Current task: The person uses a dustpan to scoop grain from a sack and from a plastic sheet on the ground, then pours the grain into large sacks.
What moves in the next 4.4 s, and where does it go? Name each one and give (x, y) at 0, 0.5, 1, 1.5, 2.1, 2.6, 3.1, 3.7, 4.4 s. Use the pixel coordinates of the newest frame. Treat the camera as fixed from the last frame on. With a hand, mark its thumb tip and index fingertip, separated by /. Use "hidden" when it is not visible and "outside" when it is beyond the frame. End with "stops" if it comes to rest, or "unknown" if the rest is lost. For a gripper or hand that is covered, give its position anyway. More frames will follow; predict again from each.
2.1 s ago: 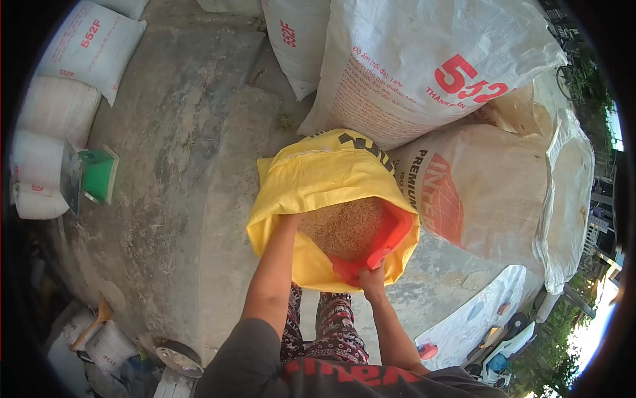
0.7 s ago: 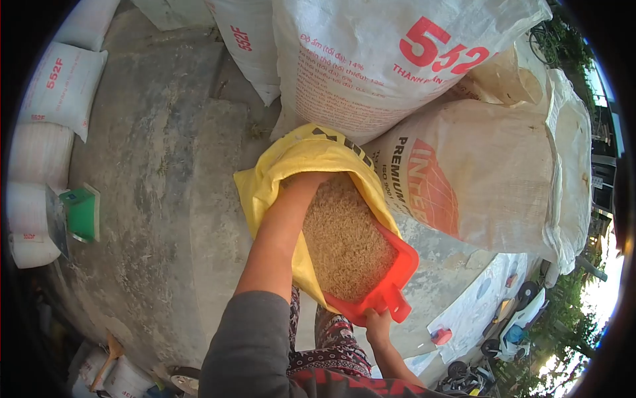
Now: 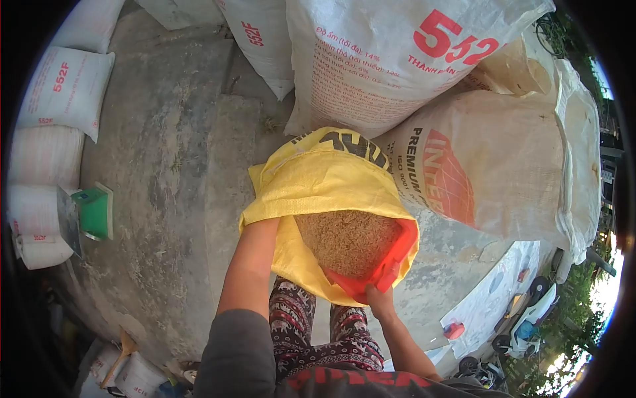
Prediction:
red plastic dustpan: (370, 254) (372, 252) (368, 247) (377, 238) (388, 234) (374, 241) (383, 261) (389, 280) (373, 313)
right hand: (371, 284)/(377, 269) (371, 287)/(374, 274) (370, 266)/(378, 256) (381, 269)/(382, 254) (394, 261)/(393, 253) (383, 272)/(385, 265) (387, 297)/(388, 284) (372, 315)/(377, 303) (320, 350)/(336, 339)

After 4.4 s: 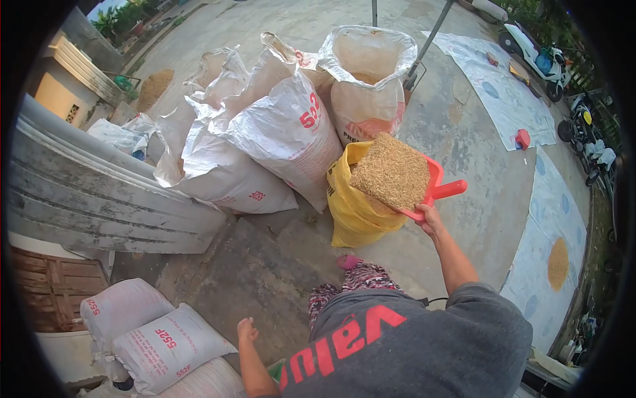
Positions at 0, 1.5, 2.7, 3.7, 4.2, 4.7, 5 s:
red plastic dustpan: (402, 177) (186, 108) (274, 118) (436, 333) (469, 318) (522, 285) (544, 272)
white 552F sack: (221, 169) (185, 160) (177, 148) hidden hidden hidden hidden
left hand: (250, 318)/(246, 317) (204, 156)/(208, 139) (229, 179)/(228, 167) (429, 210)/(428, 205) (508, 196)/(505, 191) (496, 177)/(492, 175) (527, 178)/(525, 176)
right hand: (417, 208)/(416, 200) (202, 102)/(203, 102) (299, 150)/(304, 138) (427, 344)/(427, 344) (463, 323)/(459, 323) (518, 291)/(514, 293) (542, 275)/(539, 277)

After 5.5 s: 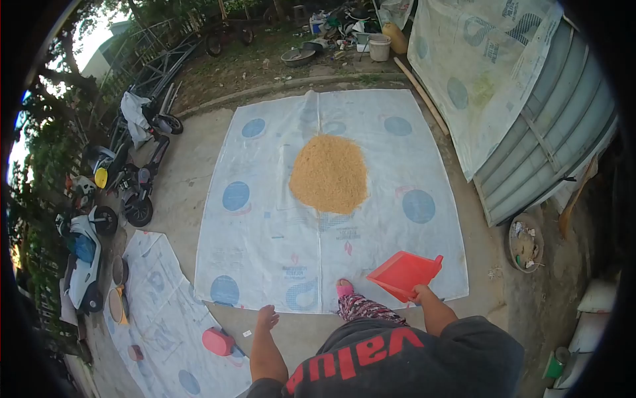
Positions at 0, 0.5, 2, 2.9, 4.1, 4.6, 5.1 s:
red plastic dustpan: (404, 275) (381, 235) (371, 216) (350, 195) (343, 187) (336, 163) (328, 150)
left hand: (273, 306)/(271, 305) (286, 277)/(278, 277) (299, 175)/(292, 178) (330, 165)/(325, 164) (304, 170)/(308, 173) (281, 171)/(283, 176) (252, 181)/(254, 192)
right hand: (409, 290)/(409, 288) (384, 252)/(387, 252) (372, 228)/(375, 228) (345, 203)/(346, 202) (342, 200)/(344, 196) (336, 178)/(338, 175) (329, 167)/(333, 162)

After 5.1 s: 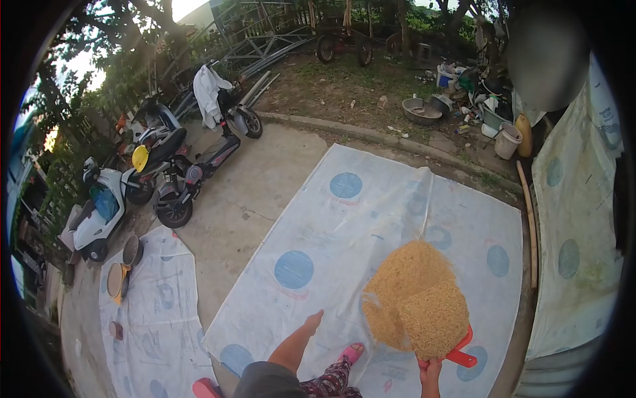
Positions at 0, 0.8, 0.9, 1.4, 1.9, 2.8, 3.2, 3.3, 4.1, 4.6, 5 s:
red plastic dustpan: (439, 326) (455, 359) (458, 374) outside hidden hidden hidden hidden hidden hidden hidden
left hand: (323, 310)/(320, 317) (418, 296)/(422, 308) (424, 310)/(426, 321) (445, 346)/(435, 352) (466, 359)/(449, 358) unknown
right hand: (429, 356)/(436, 346) (434, 389)/(443, 379) outside/(443, 396) outside unknown

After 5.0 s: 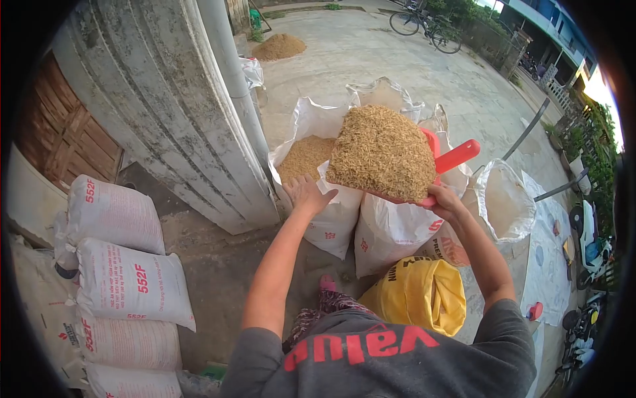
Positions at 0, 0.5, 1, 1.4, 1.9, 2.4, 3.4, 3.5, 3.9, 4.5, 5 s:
red plastic dustpan: (393, 157) (361, 135) (339, 132) (335, 114) (427, 139) (442, 214) (376, 170) (377, 171) (393, 188) (420, 264) (419, 273)
white 552F sack: (316, 184) (307, 170) (313, 171) (306, 164) (320, 157) (320, 157) (320, 174) (318, 171) (324, 173) (322, 184) (322, 178)
left hand: (331, 192)/(308, 178) (343, 195)/(355, 186) (339, 194)/(354, 182) (339, 184)/(341, 173) (315, 157)/(291, 158) (330, 146)/(315, 136) (318, 167)/(314, 165) (317, 161)/(310, 160) (333, 171)/(324, 165) (311, 160)/(309, 165) (318, 149)/(316, 145)
right hand: (425, 187)/(418, 180) (392, 151)/(386, 150) (358, 129)/(359, 126) (359, 119)/(361, 112) (449, 175)/(451, 166) (437, 251)/(447, 247) (379, 201)/(389, 196) (379, 202)/(381, 204) (386, 223)/(401, 221) (396, 300)/(412, 299) (394, 306)/(408, 306)

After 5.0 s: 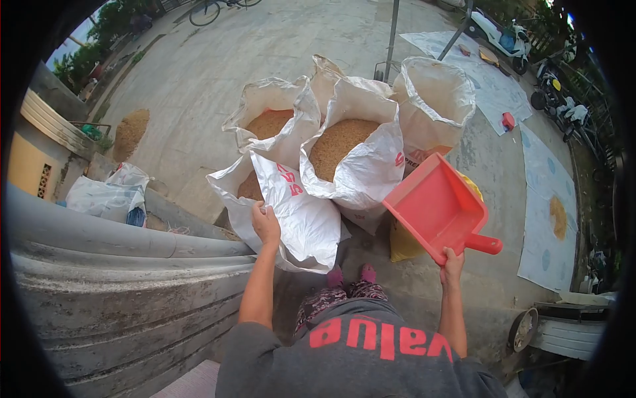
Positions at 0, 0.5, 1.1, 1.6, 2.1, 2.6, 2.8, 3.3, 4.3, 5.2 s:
red plastic dustpan: (437, 209) (480, 241) (506, 273) (521, 275) (538, 270) (543, 264) (543, 258) (558, 239) (571, 205) (564, 209)
left hand: (270, 206)/(264, 204) (373, 174)/(363, 163) (417, 186)/(421, 165) (484, 182)/(488, 170) (544, 186)/(544, 181) (498, 203)/(496, 200) (493, 207)/(489, 205) (558, 179)/(556, 177) (551, 159)/(549, 158) (576, 170)/(574, 170)
right hand: (446, 248)/(453, 236) (481, 278)/(488, 268) (501, 299)/(505, 293) (514, 295)/(513, 293) (532, 280)/(530, 280) (541, 270)/(538, 272) (541, 263)/(539, 264) (556, 233)/(554, 233) (571, 207)/(569, 209) (565, 206)/(562, 207)

